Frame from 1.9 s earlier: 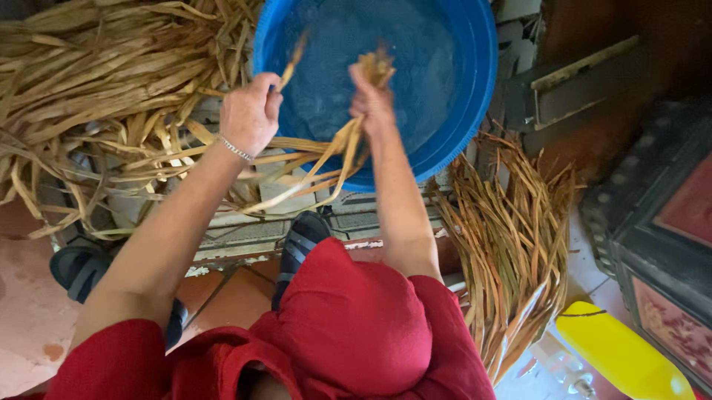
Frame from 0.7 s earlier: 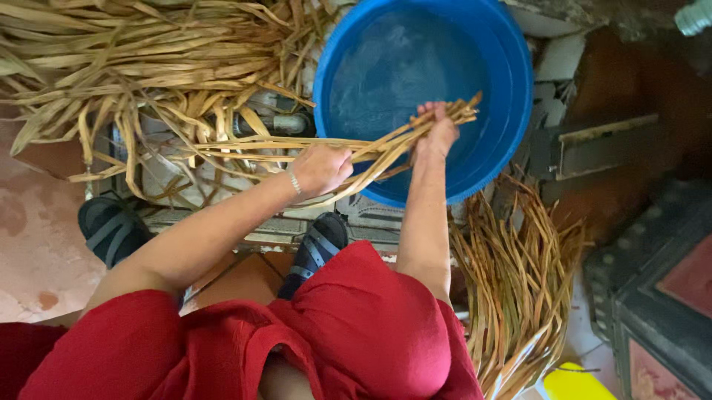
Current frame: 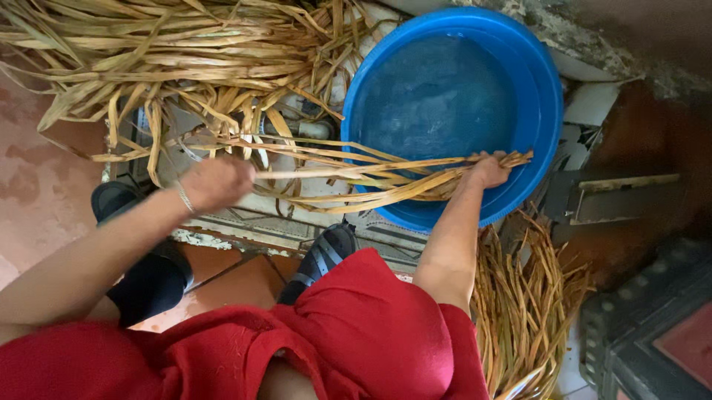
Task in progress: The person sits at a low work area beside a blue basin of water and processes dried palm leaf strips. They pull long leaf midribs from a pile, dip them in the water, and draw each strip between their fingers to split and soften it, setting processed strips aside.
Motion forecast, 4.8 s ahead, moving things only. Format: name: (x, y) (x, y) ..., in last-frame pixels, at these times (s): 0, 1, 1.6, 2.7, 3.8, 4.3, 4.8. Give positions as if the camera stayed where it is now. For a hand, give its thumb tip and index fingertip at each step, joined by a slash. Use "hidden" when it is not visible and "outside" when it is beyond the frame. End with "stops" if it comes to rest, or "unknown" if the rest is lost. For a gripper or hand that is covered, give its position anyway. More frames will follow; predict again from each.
bundle of dried leaf strips: (400, 178) (405, 179) (396, 190) (409, 172) (495, 152) (510, 171) (485, 142)
wide pale leaf strip: hidden (204, 85) (294, 145) hidden hidden hidden hidden
left hand: (253, 175)/(248, 173) (306, 73)/(303, 68) (393, 147)/(384, 143) (381, 175)/(371, 169) (402, 183)/(417, 80) (352, 152)/(352, 128) (463, 116)/(465, 76)
right hand: (501, 146)/(515, 141) (427, 113)/(432, 109) (441, 135)/(440, 125) (495, 122)/(482, 121) (698, 136)/(659, 143) outside (515, 148)/(545, 139)

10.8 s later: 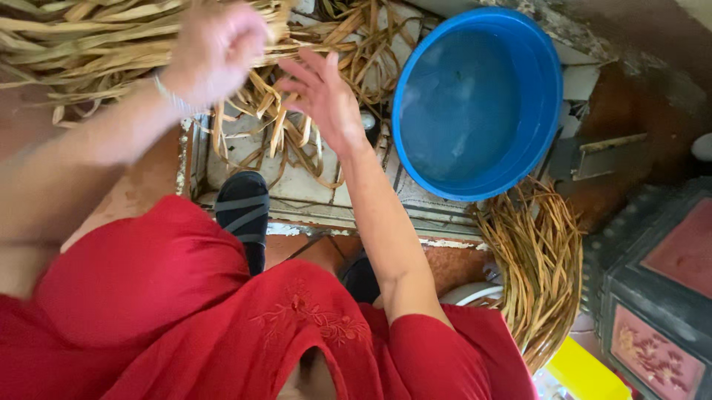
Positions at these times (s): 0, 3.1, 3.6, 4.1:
thin bent leaf strip: hidden (367, 131) (374, 125) (408, 156)
left hand: (266, 37)/(270, 39) (350, 105)/(341, 102) unknown
right hand: (327, 58)/(299, 54) (409, 134)/(408, 125) (415, 118)/(413, 118) (467, 75)/(466, 69)

